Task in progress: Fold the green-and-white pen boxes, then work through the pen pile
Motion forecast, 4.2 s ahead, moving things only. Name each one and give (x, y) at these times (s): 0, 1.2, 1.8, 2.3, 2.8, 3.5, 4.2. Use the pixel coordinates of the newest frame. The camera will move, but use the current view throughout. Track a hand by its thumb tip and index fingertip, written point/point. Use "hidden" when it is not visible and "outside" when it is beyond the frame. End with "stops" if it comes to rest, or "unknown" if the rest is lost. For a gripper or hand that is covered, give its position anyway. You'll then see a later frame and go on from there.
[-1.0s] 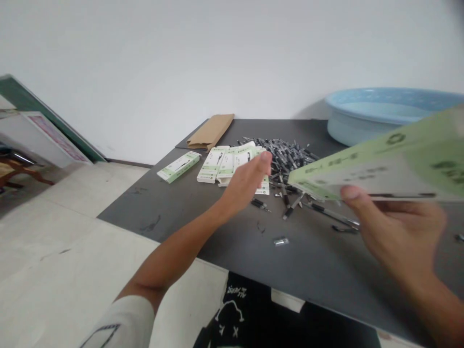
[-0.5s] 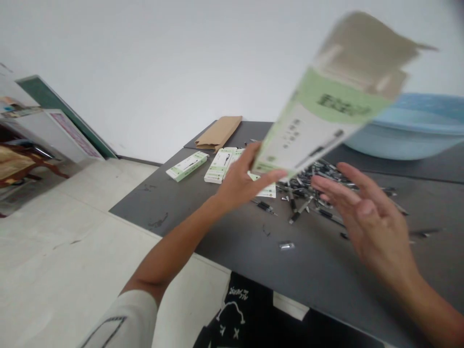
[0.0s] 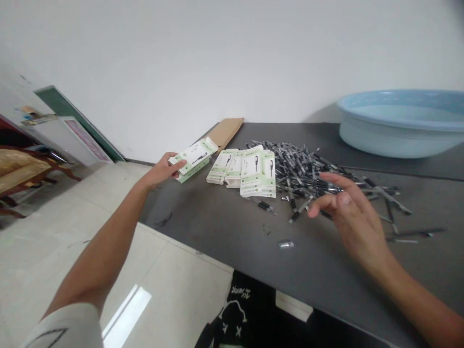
green-and-white pen box: (194, 157) hidden (198, 165) stops
green-and-white pen box: (221, 164) (221, 164) (221, 164) (227, 161) (217, 140) (282, 189) (329, 213)
right hand: (334, 194)/(319, 176) (309, 199)/(306, 186) (316, 193)/(313, 184) (317, 193)/(309, 186) (313, 195)/(310, 185) (294, 219)/(306, 195) (324, 223)/(319, 206)

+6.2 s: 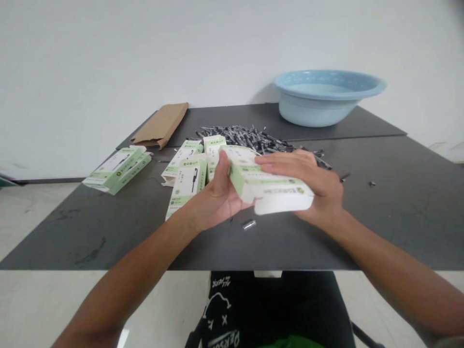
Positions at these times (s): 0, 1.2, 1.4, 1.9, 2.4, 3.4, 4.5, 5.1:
green-and-white pen box: (262, 179) (255, 203) (255, 210) (260, 208) (263, 208) (260, 227) (258, 223) (247, 225)
left hand: (227, 160)/(274, 172) (270, 215)/(276, 184) (267, 227)/(280, 196) (258, 203)/(231, 167) (262, 207)/(248, 182) (269, 197)/(240, 173) (269, 198)/(250, 172) (251, 169)/(276, 196)
right hand: (265, 192)/(259, 174) (264, 199)/(262, 159) (271, 204)/(292, 161) (271, 198)/(280, 179) (276, 202)/(293, 170) (264, 181)/(255, 174) (278, 185)/(263, 174) (271, 176)/(256, 166)

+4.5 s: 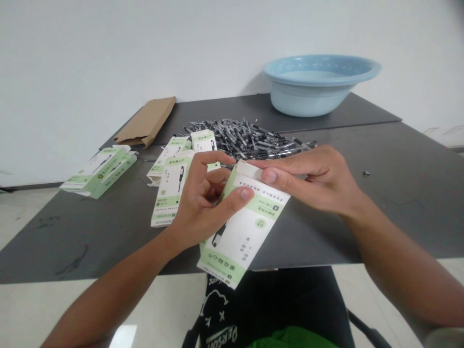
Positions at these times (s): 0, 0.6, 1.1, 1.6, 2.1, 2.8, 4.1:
green-and-white pen box: (241, 224) (232, 226) (224, 228) (221, 232) (224, 219) (226, 225) (220, 230)
left hand: (254, 195)/(232, 168) (234, 164)/(264, 192) (212, 167)/(265, 205) (215, 157)/(264, 205) (189, 169)/(254, 175) (213, 164)/(270, 199) (210, 159)/(273, 206)
right hand: (263, 181)/(247, 169) (256, 170)/(241, 160) (254, 197)/(233, 177) (248, 205)/(228, 178) (253, 178)/(245, 169) (242, 216)/(220, 175) (243, 214)/(219, 179)

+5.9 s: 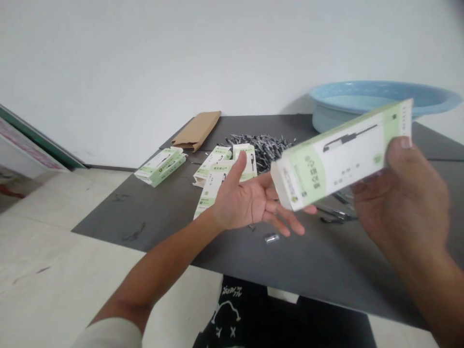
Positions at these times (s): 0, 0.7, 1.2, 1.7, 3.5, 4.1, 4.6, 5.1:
green-and-white pen box: (344, 155) (266, 170) (301, 198) (292, 180) (158, 191) stops
left hand: (252, 158)/(304, 185) (281, 175)/(290, 170) (292, 235)/(304, 199) (282, 224)/(297, 185) (149, 157)/(158, 166) (159, 165)/(154, 161) (169, 151)/(165, 148) (235, 182)/(213, 174)
right hand: (386, 141)/(373, 129) (279, 226)/(277, 218) (290, 221)/(303, 194) (327, 224)/(322, 167) (302, 190)/(320, 168) unknown

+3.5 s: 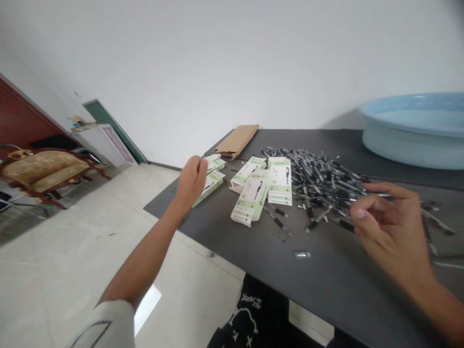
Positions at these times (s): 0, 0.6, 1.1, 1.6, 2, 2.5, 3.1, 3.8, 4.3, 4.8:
green-and-white pen box: (252, 197) (252, 197) (252, 197) (253, 195) (252, 193) (285, 156) (318, 195) (349, 233) (327, 213) (336, 220)
left hand: (204, 160)/(208, 168) (204, 167)/(201, 163) (216, 157)/(213, 154) (270, 190)/(248, 180) (265, 191)/(247, 178) (270, 140)/(292, 146) (298, 171)/(316, 178) (327, 198)/(351, 214) (336, 200)/(339, 201) (325, 191)/(359, 200)

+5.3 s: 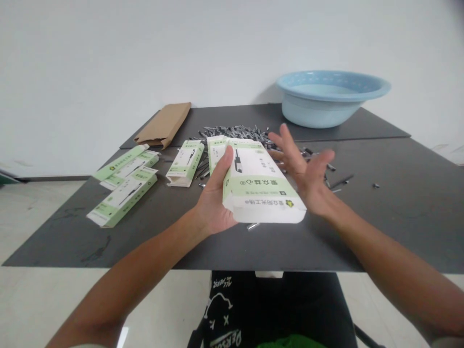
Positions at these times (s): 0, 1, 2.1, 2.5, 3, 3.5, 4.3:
green-and-white pen box: (257, 181) hidden (249, 193) (257, 186) (267, 197) (262, 206) (268, 204)
left hand: (232, 146)/(267, 156) (223, 141)/(229, 177) (235, 150)/(274, 174) (231, 145)/(269, 170) (215, 148)/(213, 147) (265, 202)/(227, 160) (264, 203)/(249, 174)

